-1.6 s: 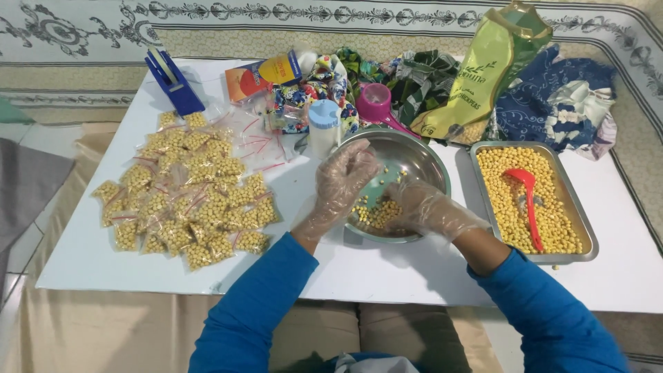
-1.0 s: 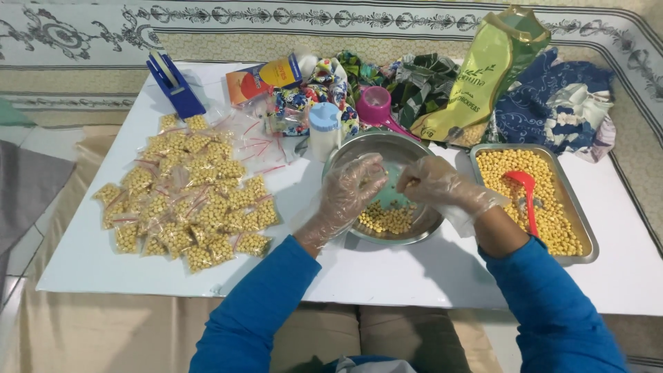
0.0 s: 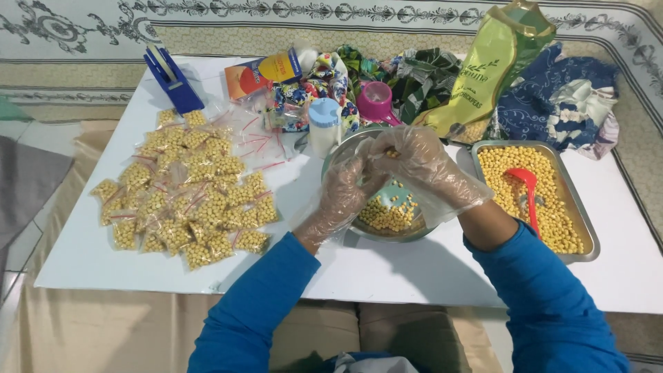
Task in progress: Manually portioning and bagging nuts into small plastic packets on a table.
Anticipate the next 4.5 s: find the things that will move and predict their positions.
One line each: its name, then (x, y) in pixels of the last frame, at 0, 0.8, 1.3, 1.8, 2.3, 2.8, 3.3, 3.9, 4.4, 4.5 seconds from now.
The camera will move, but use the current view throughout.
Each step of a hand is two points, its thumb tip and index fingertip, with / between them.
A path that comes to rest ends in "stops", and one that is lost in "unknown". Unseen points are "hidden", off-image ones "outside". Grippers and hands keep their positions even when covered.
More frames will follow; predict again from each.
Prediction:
left hand: (385, 169)/(376, 149) (372, 159)/(370, 138) (379, 164)/(373, 135) (386, 175)/(381, 145) (390, 173)/(385, 157) (388, 174)/(379, 143) (385, 172)/(377, 144) (381, 173)/(377, 158) (370, 157)/(374, 151) (370, 158)/(372, 149)
right hand: (370, 165)/(367, 155) (361, 229)/(364, 208) (381, 226)/(381, 201) (398, 185)/(393, 183) (378, 156)/(374, 148) (380, 153)/(369, 145) (366, 176)/(362, 168) (389, 157)/(385, 156) (380, 166)/(378, 161) (375, 169)/(371, 163)

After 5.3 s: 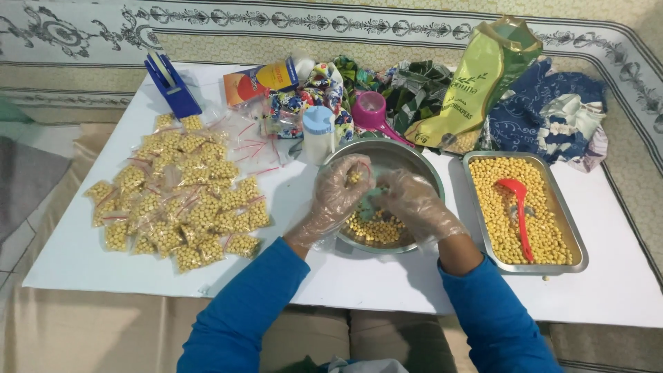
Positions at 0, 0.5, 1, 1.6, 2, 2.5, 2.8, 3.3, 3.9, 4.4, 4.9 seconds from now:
left hand: (376, 179)/(367, 159) (374, 176)/(367, 165) (376, 181)/(367, 168) (378, 178)/(369, 174) (375, 180)/(371, 175) (382, 179)/(380, 170) (378, 177)/(376, 166) (374, 174)/(371, 165) (379, 184)/(375, 164) (378, 176)/(370, 159) (381, 178)/(372, 157)
right hand: (375, 202)/(369, 189) (364, 225)/(363, 206) (354, 245)/(356, 221) (389, 187)/(381, 182) (374, 169)/(366, 164) (376, 171)/(362, 164) (376, 170)/(359, 160) (358, 177)/(347, 163) (362, 181)/(355, 164) (378, 172)/(374, 161) (361, 229)/(360, 216)

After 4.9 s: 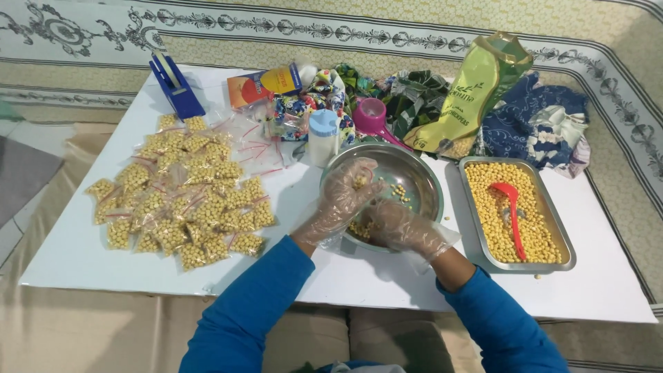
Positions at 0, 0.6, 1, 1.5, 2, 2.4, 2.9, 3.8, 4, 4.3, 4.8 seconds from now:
small clear zip bag of chickpeas: (360, 180) (365, 182) (365, 182) (370, 181) (380, 183) (378, 186) (379, 190) (226, 204) (195, 201) hidden hidden
left hand: (384, 180)/(375, 160) (390, 188)/(380, 167) (392, 187)/(380, 165) (379, 177)/(376, 167) (375, 170)/(378, 171) (375, 170)/(377, 174) (376, 172)/(377, 176) (209, 189)/(211, 195) (176, 189)/(181, 199) (165, 187)/(135, 175) (189, 179)/(176, 182)
right hand: (362, 230)/(360, 218) (384, 175)/(378, 170) (371, 168)/(366, 166) (379, 178)/(376, 167) (388, 170)/(392, 155) (384, 172)/(383, 161) (380, 176)/(377, 180) (223, 183)/(224, 187) (198, 183)/(201, 188) (184, 180)/(182, 178) (196, 170)/(203, 161)

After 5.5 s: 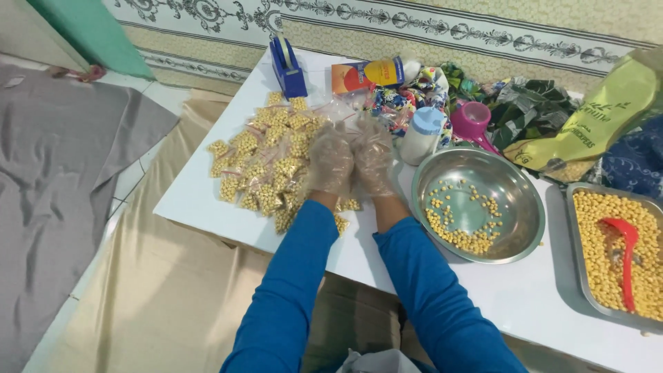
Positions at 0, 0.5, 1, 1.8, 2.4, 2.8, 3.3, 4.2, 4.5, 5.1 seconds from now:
small clear zip bag with red strip: hidden hidden (357, 123) (438, 144) (500, 167) (498, 172) (491, 173) (482, 172) (485, 172) (481, 176)
left hand: (345, 134)/(333, 132) (341, 139)/(337, 142) (350, 125)/(346, 124) (395, 137)/(408, 127) (505, 172)/(507, 155) (508, 187)/(499, 156) (500, 175)/(491, 152) (493, 186)/(489, 158) (490, 182)/(490, 162) (485, 183)/(485, 168)
right hand: (361, 136)/(358, 125) (353, 146)/(362, 139) (354, 120)/(365, 118) (456, 143)/(455, 134) (506, 169)/(503, 127) (498, 178)/(497, 132) (492, 180)/(489, 144) (497, 172)/(485, 157) (493, 170)/(487, 157) (488, 176)/(481, 163)

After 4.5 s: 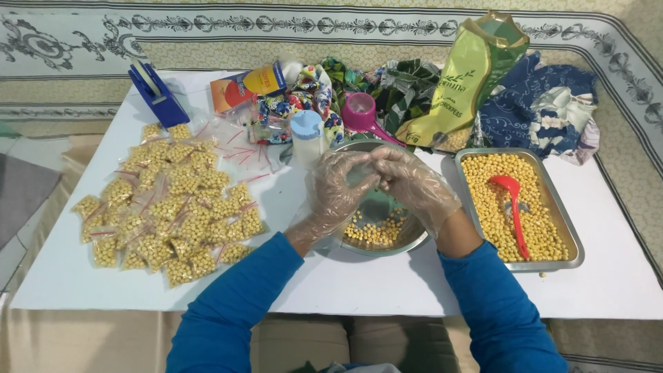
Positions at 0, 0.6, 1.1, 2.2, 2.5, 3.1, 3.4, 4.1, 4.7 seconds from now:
small clear zip bag with red strip: (368, 168) (367, 172) (367, 175) (347, 168) (345, 168) (348, 170) (347, 172) (364, 185) (361, 188)
left hand: (376, 176)/(369, 157) (374, 177)/(369, 162) (379, 190)/(371, 160) (362, 165)/(349, 144) (361, 166)/(348, 144) (367, 169)/(354, 144) (365, 172)/(354, 147) (375, 194)/(371, 171) (367, 194)/(366, 175)
right hand: (373, 164)/(366, 152) (371, 171)/(363, 159) (377, 174)/(372, 154) (376, 212)/(376, 197) (354, 224)/(357, 214) (363, 248)/(357, 211) (351, 242)/(357, 196) (381, 179)/(376, 167) (367, 175)/(359, 166)

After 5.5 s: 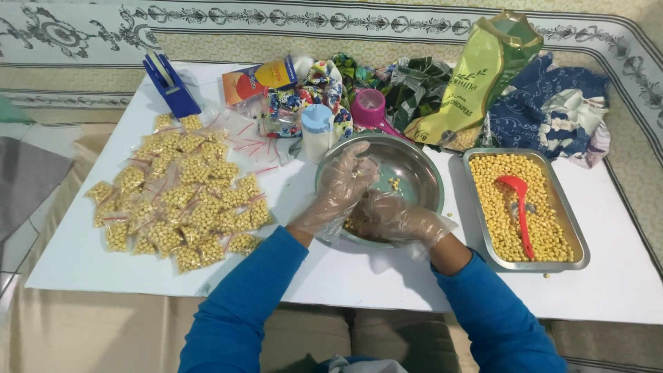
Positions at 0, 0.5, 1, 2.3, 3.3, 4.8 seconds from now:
small clear zip bag with red strip: (364, 170) (360, 169) (362, 171) (369, 183) (354, 161) (366, 179)
left hand: (376, 176)/(367, 145) (373, 170)/(368, 145) (375, 177)/(371, 150) (376, 191)/(378, 164) (372, 157)/(360, 135) (380, 185)/(377, 161)
right hand: (342, 230)/(347, 214) (374, 236)/(373, 205) (383, 221)/(379, 214) (383, 171)/(370, 156) (361, 204)/(367, 191) (392, 171)/(386, 162)

